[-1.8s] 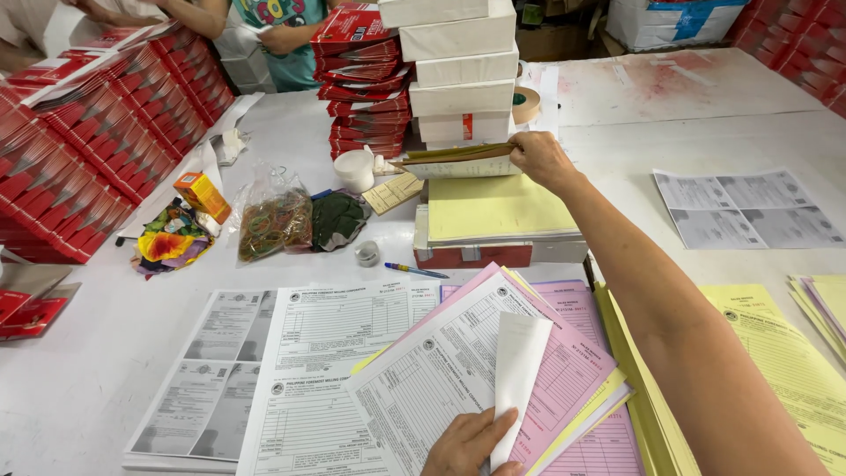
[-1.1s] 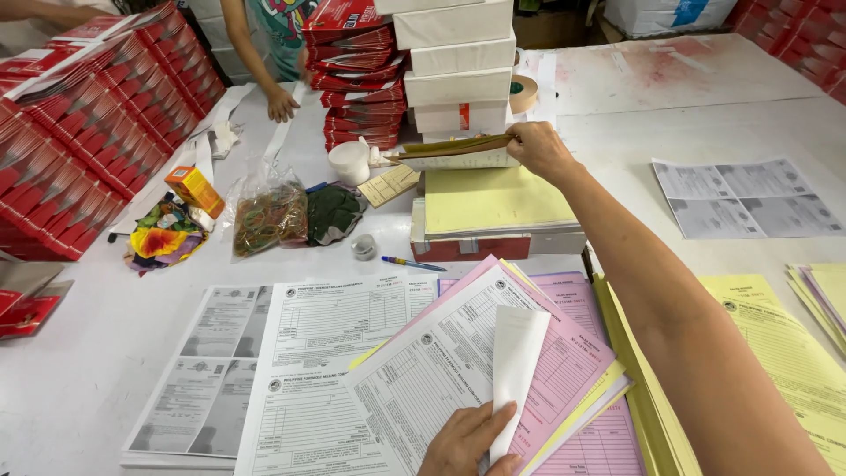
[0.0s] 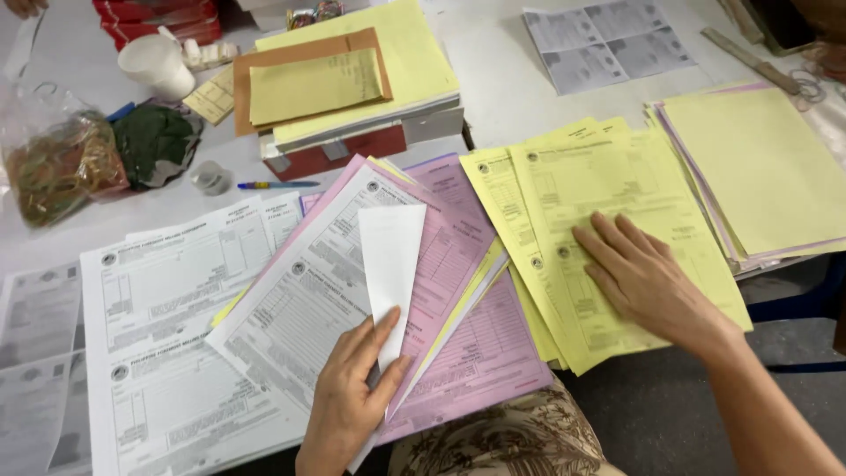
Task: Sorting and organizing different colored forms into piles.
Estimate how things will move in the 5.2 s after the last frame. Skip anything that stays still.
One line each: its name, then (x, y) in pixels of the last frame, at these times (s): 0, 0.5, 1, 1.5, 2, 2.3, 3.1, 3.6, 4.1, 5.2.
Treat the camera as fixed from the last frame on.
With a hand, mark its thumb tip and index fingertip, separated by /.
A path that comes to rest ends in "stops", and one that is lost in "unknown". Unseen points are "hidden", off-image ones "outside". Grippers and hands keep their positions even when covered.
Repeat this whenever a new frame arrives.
left hand: (406, 360)/(393, 310) (403, 344)/(402, 300) (429, 352)/(399, 300) (439, 351)/(390, 296) (417, 343)/(388, 296) (415, 344)/(417, 313) (449, 371)/(421, 322) (425, 354)/(415, 322) (442, 368)/(410, 316) (428, 357)/(404, 315)
right hand: (595, 266)/(591, 225) (456, 232)/(480, 224) (457, 235)/(471, 227) (505, 273)/(457, 253) (557, 268)/(505, 245) (530, 295)/(497, 273) (486, 263)/(498, 257) (507, 244)/(501, 257) (496, 250)/(503, 261) (511, 284)/(483, 261)

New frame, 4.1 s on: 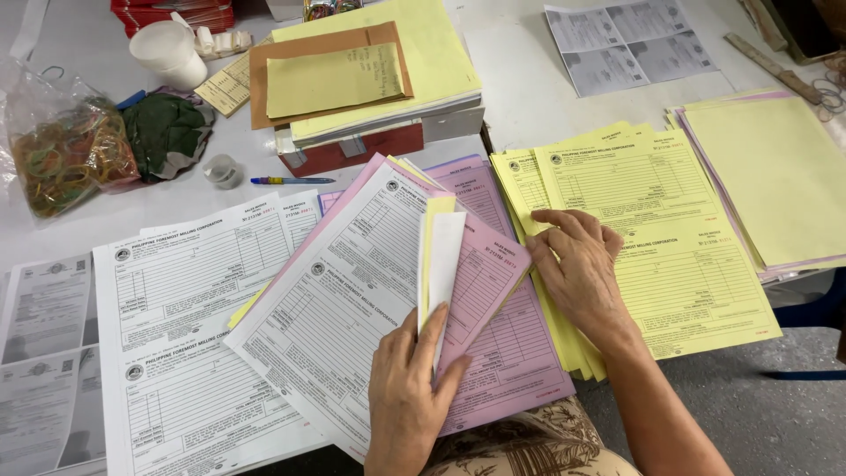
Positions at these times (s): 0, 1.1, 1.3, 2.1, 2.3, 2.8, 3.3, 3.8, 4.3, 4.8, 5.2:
thick bundle of white, pink and yellow forms: (378, 299) (376, 296) (374, 299) (375, 302) (373, 299) (372, 299) (374, 303) (375, 303) (377, 301) (421, 250) (633, 223)
left hand: (469, 364)/(438, 310) (454, 353)/(432, 309) (429, 346)/(423, 300) (434, 344)/(416, 296) (461, 359)/(441, 308) (458, 360)/(437, 305) (450, 353)/(438, 308) (438, 348)/(430, 306) (435, 346)/(429, 303) (389, 353)/(387, 304) (508, 209)/(429, 125)
right hand: (527, 246)/(531, 258) (540, 281)/(511, 257) (535, 286)/(517, 265) (536, 293)/(520, 269) (535, 293)/(509, 273) (541, 293)/(500, 269) (538, 288)/(507, 260) (546, 289)/(524, 261) (540, 295)/(522, 273) (528, 304)/(539, 225) outside/(667, 214)

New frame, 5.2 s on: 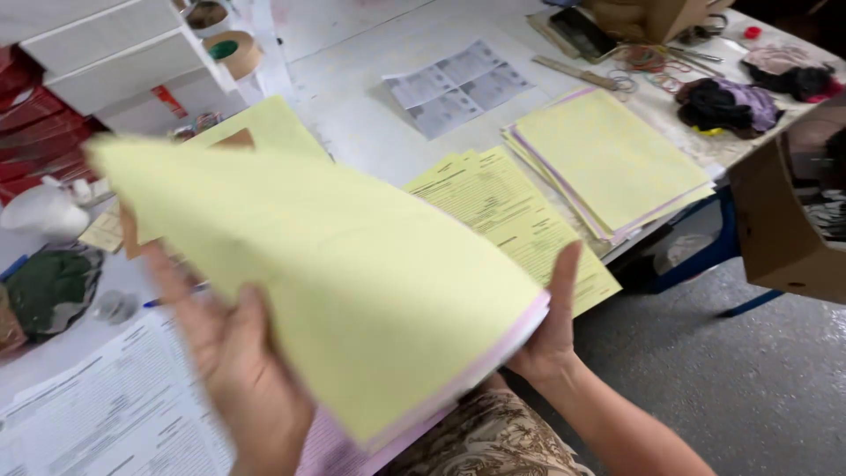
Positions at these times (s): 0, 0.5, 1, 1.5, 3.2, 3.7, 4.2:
thick bundle of white, pink and yellow forms: (350, 278) (545, 158) (580, 175) hidden (567, 181) (567, 181) hidden
thin set of white, pink and yellow forms: hidden hidden hidden hidden (356, 183) (475, 253) hidden
left hand: (249, 295)/(158, 248) (532, 325)/(497, 273) (532, 385)/(496, 310) outside unknown
right hand: (566, 255)/(454, 246) (576, 165)/(563, 146) (628, 268)/(621, 244) (345, 339)/(326, 319) (479, 236)/(501, 185) (551, 330)/(535, 311) unknown

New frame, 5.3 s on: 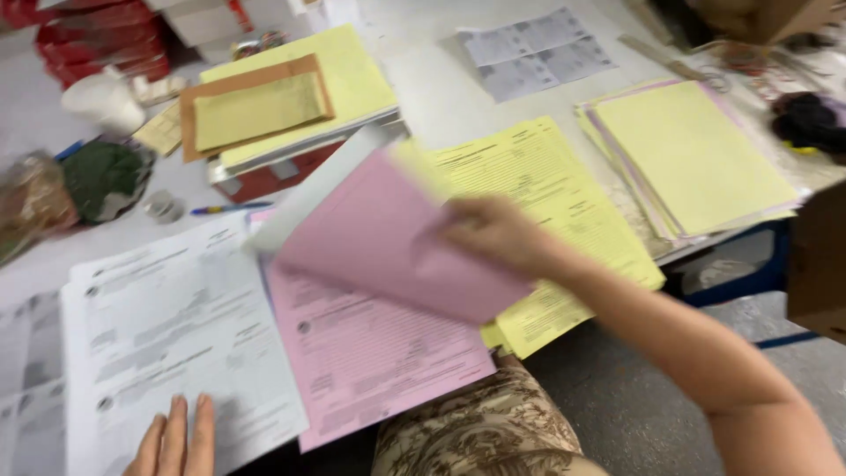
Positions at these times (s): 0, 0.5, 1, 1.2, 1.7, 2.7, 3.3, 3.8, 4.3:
thin set of white, pink and yellow forms: (390, 231) (559, 193) (531, 213) (514, 220) (517, 218) (548, 209) (575, 216) (691, 146) (675, 145)
white form: (185, 344) (164, 372) (231, 338) (239, 361) (261, 319) stops
pink form: hidden hidden hidden hidden hidden hidden (545, 277) (449, 273) (428, 273)
white form: (324, 192) (549, 222) (530, 206) (507, 202) (509, 209) (541, 208) (535, 165) (777, 130) hidden
left hand: (197, 431)/(202, 400) outside (302, 423)/(335, 386) (380, 407)/(388, 383) (521, 294)/(507, 263) (510, 300)/(525, 280) (481, 308)/(490, 300) (384, 356)/(397, 332) (380, 364)/(382, 337)
right hand: (444, 234)/(433, 234) (605, 291)/(586, 259) (599, 319)/(589, 296) (598, 307)/(576, 295) (575, 333)/(570, 281) (561, 320)/(565, 309) (655, 241)/(648, 227) (745, 184)/(778, 164) (486, 353)/(454, 285)

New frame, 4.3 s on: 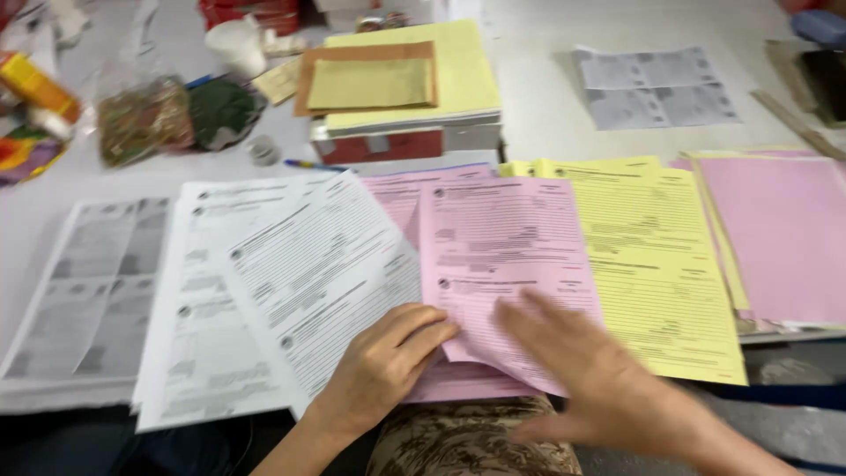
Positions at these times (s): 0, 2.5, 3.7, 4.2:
white form: (330, 284) (677, 227) (627, 250) (610, 273)
pink form: (509, 278) (576, 126) (736, 257) (816, 248)
white form: (211, 317) hidden (427, 283) (447, 253)
right hand: (544, 375)/(532, 297) (689, 336)/(689, 332) (635, 371)/(656, 316) (609, 375)/(611, 352)

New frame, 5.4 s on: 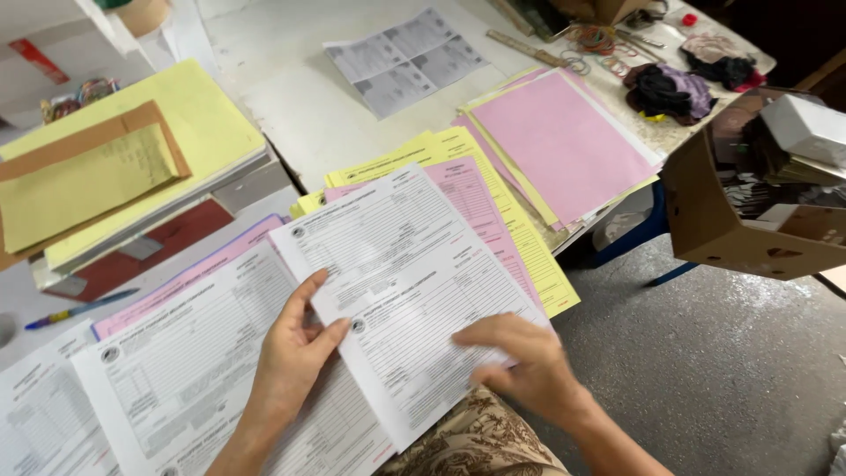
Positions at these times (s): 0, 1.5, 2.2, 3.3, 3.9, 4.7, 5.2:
white form: (403, 297) (340, 288) (129, 262) (319, 311) (316, 324) (312, 316) (312, 309)
pink form: (482, 218) (599, 132) (521, 151) stops
pink form: hidden hidden (383, 265) (404, 279) (400, 274) (378, 243) (381, 252)
yellow form: hidden (469, 241) (469, 241) (459, 243) (602, 120) (527, 160) (527, 160)
left hand: (342, 317)/(330, 277) (276, 295)/(264, 260) outside (242, 343)/(247, 300) (238, 344)/(242, 301) (264, 327)/(216, 282) (256, 322)/(262, 302)
right hand: (470, 367)/(464, 341) (631, 170)/(637, 171) (425, 355)/(399, 343) (523, 329)/(508, 310) (612, 180)/(615, 175) (407, 377)/(379, 327) (382, 428)/(354, 343)

